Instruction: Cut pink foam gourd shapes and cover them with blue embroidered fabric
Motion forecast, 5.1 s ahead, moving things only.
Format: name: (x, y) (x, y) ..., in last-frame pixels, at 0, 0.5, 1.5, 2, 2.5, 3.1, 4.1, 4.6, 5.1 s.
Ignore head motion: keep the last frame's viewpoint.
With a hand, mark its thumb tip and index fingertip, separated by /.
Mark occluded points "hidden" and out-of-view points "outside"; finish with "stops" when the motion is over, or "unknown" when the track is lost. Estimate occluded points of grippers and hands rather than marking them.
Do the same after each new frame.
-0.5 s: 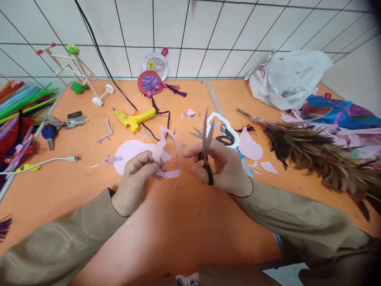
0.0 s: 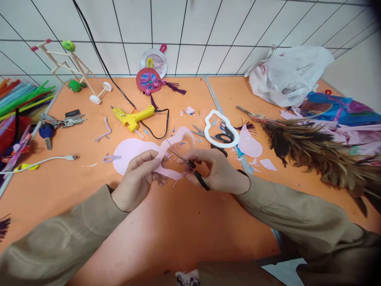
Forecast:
pink foam gourd outline: (174, 153) (179, 154) (167, 152) (168, 153) (171, 160) (170, 155) (167, 157) (171, 157) (171, 159)
large black-handled scissors: (189, 164) (186, 163) (188, 173) (186, 175) (185, 176) (189, 174) (190, 175) (189, 172) hidden
left hand: (163, 159)/(164, 164) (178, 171)/(177, 174) (165, 161)/(159, 162) (164, 158)/(159, 165) (166, 158)/(156, 164) (163, 157)/(157, 162) (161, 153)/(152, 160) (167, 161)/(160, 161) (168, 162)/(160, 167)
right hand: (187, 173)/(176, 167) (186, 172)/(179, 165) (184, 186)/(184, 184) (185, 190)/(190, 187) (180, 191)/(185, 188) (182, 183)/(188, 184) (186, 191)/(190, 185) (183, 188)/(184, 183) unknown

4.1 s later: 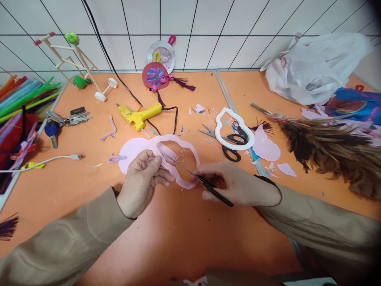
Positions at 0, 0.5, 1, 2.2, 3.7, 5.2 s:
pink foam gourd outline: (176, 160) (180, 160) (180, 162) (177, 154) (181, 176) (171, 177)
large black-handled scissors: (201, 180) (199, 176) hidden (223, 150) (209, 140) (200, 168)
left hand: (170, 155)/(159, 163) (176, 165)/(168, 163) (177, 165)/(168, 170) (175, 168)/(170, 165) (188, 206)/(182, 198) (173, 189)/(169, 170)

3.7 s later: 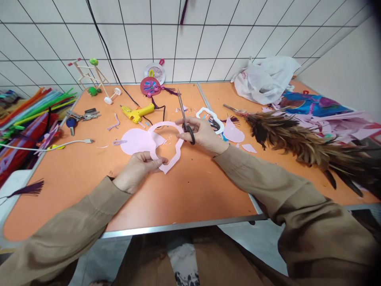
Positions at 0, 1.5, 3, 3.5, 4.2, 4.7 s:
pink foam gourd outline: (166, 145) (159, 146) (163, 156) (163, 156) (170, 138) (163, 138)
large black-handled scissors: (185, 122) (179, 140) (187, 131) (186, 132) (194, 128) (191, 133)
left hand: (169, 160)/(166, 160) (159, 149)/(158, 144) (161, 152)/(161, 148) (159, 148)/(161, 148) (142, 139)/(141, 136) (175, 158)/(174, 157)
right hand: (178, 136)/(177, 124) (169, 159)/(167, 145) (175, 146)/(174, 130) (174, 148)/(173, 132) (181, 135)/(183, 123) (178, 139)/(179, 136)

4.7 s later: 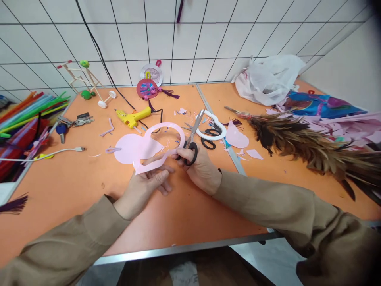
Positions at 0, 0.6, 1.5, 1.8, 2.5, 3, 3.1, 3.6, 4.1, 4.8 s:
pink foam gourd outline: (160, 147) (153, 152) (153, 152) (158, 157) (151, 153) (151, 156) (151, 156) (149, 159) stops
large black-handled scissors: (190, 141) (192, 139) (171, 158) (186, 151) (174, 173) stops
left hand: (172, 171)/(172, 168) (161, 161)/(155, 164) (169, 168)/(165, 170) (162, 163)/(158, 166) (149, 157)/(147, 162) (151, 161)/(147, 165) (151, 161)/(147, 166) (153, 163)/(150, 168) stops
right hand: (176, 148)/(178, 143) (177, 150)/(187, 141) (166, 173)/(161, 157) (170, 171)/(171, 153) (168, 188)/(165, 182) (169, 187)/(167, 183) (171, 187)/(168, 183) (172, 189)/(170, 185) (170, 188)/(170, 186) (170, 187)/(166, 187)

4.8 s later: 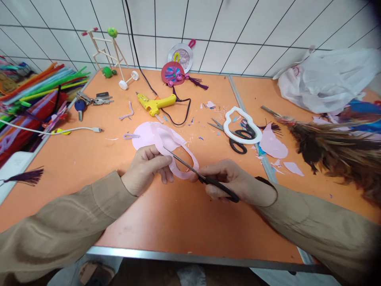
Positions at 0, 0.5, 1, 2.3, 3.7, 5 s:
pink foam gourd outline: (176, 154) (176, 155) (177, 157) (176, 157) (183, 166) (192, 175)
large black-handled scissors: (199, 175) (202, 174) (201, 176) (199, 176) (207, 149) (207, 134)
right hand: (198, 190)/(188, 187) (204, 190)/(194, 184) (206, 194)/(193, 186) (201, 193)/(192, 186) (210, 157)/(211, 150) (206, 141)/(210, 139)

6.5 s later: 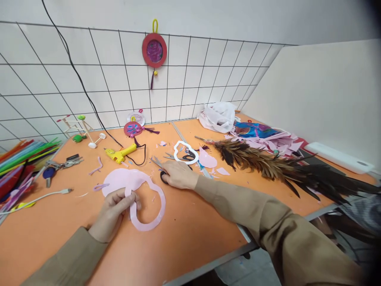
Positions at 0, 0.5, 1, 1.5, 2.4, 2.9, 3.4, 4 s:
pink foam gourd outline: (145, 201) (145, 201) (148, 203) (146, 201) (130, 208) stops
blue embroidered floral fabric: (255, 130) (255, 130) (262, 129) (236, 137) (135, 168) (137, 169) (139, 166) (134, 167)
left hand: (138, 193)/(138, 202) (139, 193)/(138, 203) (141, 195)/(141, 206) (140, 192)/(137, 203) (143, 149)/(144, 136) (132, 153)/(130, 150) (133, 147)/(134, 154) (139, 148)/(138, 160)
right hand: (164, 174)/(158, 168) (164, 173)/(166, 174) (225, 125)/(230, 121) unknown

